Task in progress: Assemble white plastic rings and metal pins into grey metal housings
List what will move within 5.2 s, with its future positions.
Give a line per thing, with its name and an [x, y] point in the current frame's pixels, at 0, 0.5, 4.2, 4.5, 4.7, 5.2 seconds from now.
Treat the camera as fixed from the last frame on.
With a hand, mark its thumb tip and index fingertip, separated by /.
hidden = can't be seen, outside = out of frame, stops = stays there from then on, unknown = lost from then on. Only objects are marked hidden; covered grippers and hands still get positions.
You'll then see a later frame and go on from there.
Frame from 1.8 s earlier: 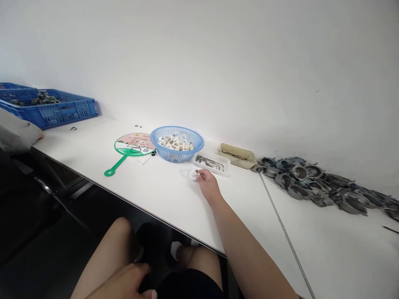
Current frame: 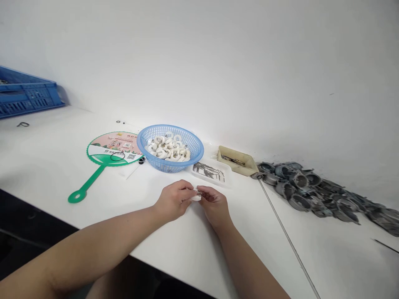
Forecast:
white plastic ring with metal pin: [196, 197] [195, 195] [192, 197] [189, 197] [189, 196] [185, 195]
left hand: [191, 198]/[199, 195] [187, 198]/[194, 196] [191, 205]/[192, 199] [188, 205]/[188, 201] [187, 205]/[187, 201] [185, 205]/[184, 202]

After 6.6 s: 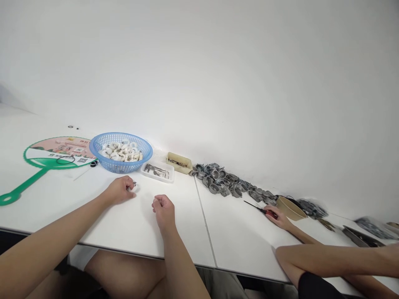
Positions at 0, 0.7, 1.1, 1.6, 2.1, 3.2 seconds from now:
left hand: [135, 194]/[129, 193] [135, 195]/[129, 193] [135, 194]/[130, 192] [135, 194]/[131, 193] [134, 194]/[129, 192] [138, 186]/[132, 184]
right hand: [154, 200]/[153, 200] [154, 199]/[153, 200] [154, 198]/[153, 199] [155, 197]/[154, 198] [155, 197]/[155, 197] [153, 192]/[154, 191]

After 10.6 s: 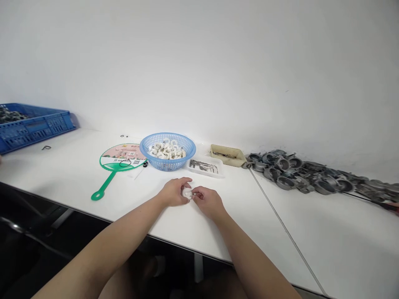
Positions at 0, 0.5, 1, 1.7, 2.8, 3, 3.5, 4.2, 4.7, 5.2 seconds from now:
left hand: [188, 200]/[192, 180] [188, 200]/[192, 181] [189, 202]/[192, 180] [189, 201]/[192, 182] [190, 202]/[194, 186] [189, 202]/[194, 186] [190, 202]/[194, 186] [194, 200]/[193, 184] [193, 202]/[194, 189] [194, 204]/[195, 191]
right hand: [195, 196]/[191, 195] [196, 197]/[193, 197] [197, 196]/[195, 196] [197, 196]/[195, 197] [199, 199]/[197, 199] [199, 199]/[197, 199] [199, 198]/[197, 198] [202, 199]/[199, 199] [202, 202]/[199, 201] [203, 203]/[199, 201]

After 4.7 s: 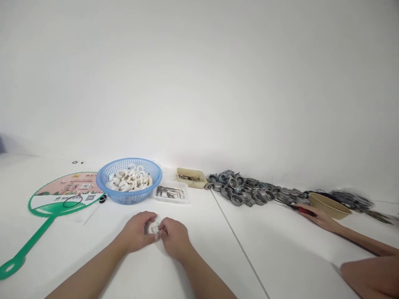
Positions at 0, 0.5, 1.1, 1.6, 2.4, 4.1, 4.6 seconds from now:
right hand: [165, 232]/[162, 231] [166, 233]/[162, 231] [167, 233]/[163, 231] [167, 232]/[163, 231] [163, 229]/[160, 230] [49, 179]/[63, 174] unknown

